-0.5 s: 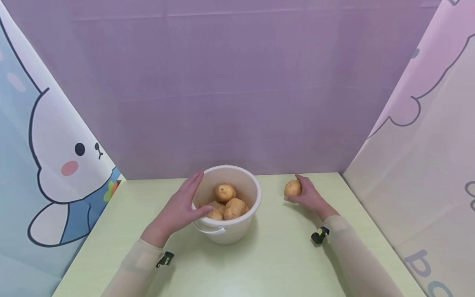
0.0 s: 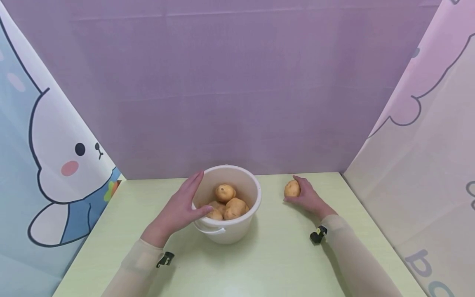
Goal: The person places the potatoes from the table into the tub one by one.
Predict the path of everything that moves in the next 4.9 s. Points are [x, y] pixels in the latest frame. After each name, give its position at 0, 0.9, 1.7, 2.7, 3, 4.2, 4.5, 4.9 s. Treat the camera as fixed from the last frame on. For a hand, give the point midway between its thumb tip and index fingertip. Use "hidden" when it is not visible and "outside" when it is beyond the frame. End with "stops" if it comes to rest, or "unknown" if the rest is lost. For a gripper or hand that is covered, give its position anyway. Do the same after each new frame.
yellow potato: [292, 189] [293, 188] [294, 186] [288, 181] [287, 179] [276, 172] [271, 172] [260, 172]
right hand: [288, 188] [288, 188] [290, 186] [282, 183] [281, 182] [269, 174] [263, 174] [253, 175]

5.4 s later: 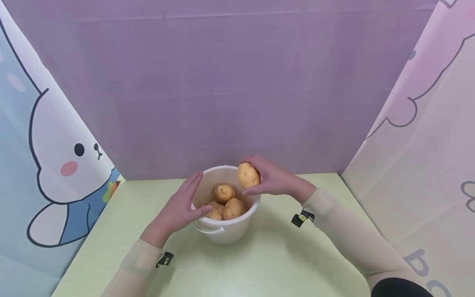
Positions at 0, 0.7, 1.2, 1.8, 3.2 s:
yellow potato: [249, 175] [237, 179] [228, 183] [221, 187] [210, 196]
right hand: [240, 179] [229, 181] [221, 185] [214, 190] [210, 189]

